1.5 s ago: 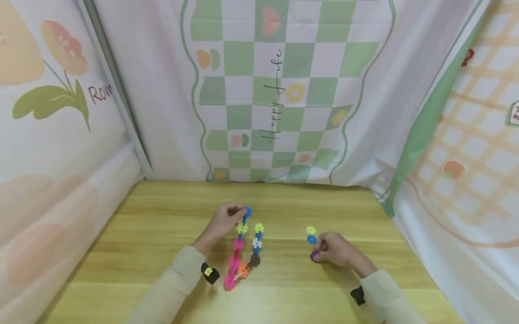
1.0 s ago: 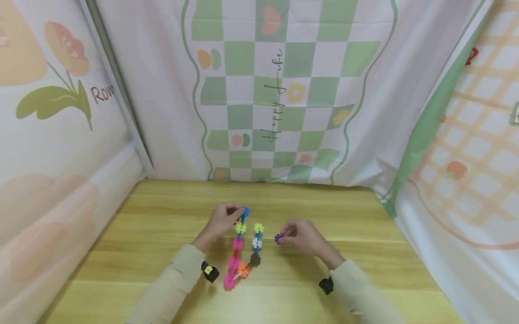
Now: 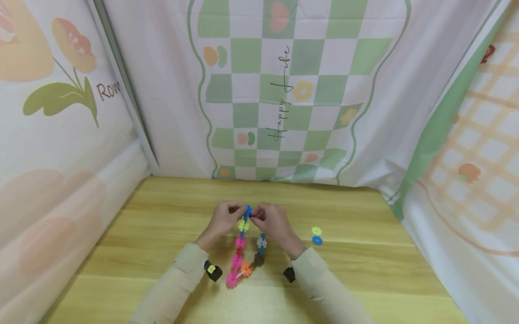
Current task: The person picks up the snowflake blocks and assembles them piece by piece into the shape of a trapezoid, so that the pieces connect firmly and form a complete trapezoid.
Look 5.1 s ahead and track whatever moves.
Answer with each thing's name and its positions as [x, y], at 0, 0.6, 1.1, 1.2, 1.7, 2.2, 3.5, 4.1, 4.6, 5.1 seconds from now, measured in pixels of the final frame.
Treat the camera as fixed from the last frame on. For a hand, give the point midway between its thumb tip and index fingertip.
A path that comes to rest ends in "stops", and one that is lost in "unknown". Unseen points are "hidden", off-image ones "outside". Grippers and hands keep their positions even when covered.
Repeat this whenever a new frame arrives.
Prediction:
blue snowflake block: [317, 240] [317, 240] [317, 240] [317, 240] [316, 240] [311, 242] [255, 223] [258, 224] stops
left hand: [259, 208] [261, 210] [266, 217] [266, 217] [266, 217] [266, 217] [263, 216] [266, 224] stops
right hand: [262, 218] [261, 215] [287, 222] [302, 223] [329, 240] [323, 241] [270, 221] [270, 223] [302, 217] [328, 230]

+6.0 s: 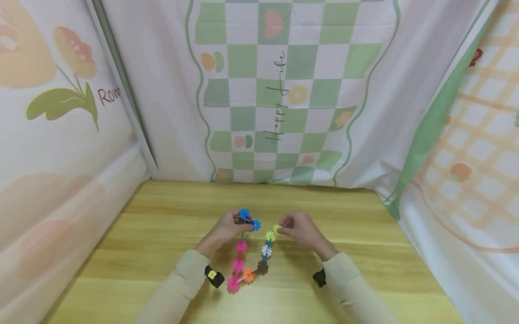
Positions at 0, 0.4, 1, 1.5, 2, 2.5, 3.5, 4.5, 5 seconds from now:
multicolored snowflake block chain: [248, 253] [248, 253] [248, 252] [251, 252] [260, 255] [258, 258] [261, 260] stops
blue snowflake block: [256, 225] [255, 225] [254, 223] [255, 223] [250, 228] [244, 235] [242, 240] stops
yellow-green snowflake block: [277, 229] [264, 229] [258, 226] [262, 226] [259, 225] hidden hidden hidden hidden
right hand: [290, 230] [277, 231] [270, 231] [273, 229] [270, 227] [268, 228] [267, 232] [266, 235] [272, 231]

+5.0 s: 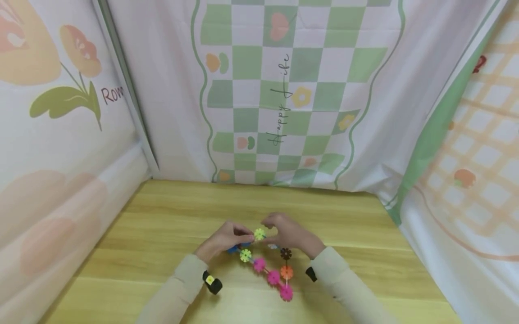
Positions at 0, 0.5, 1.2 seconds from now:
multicolored snowflake block chain: [265, 261] [267, 259] [271, 243]
right hand: [273, 233] [304, 250] [307, 241]

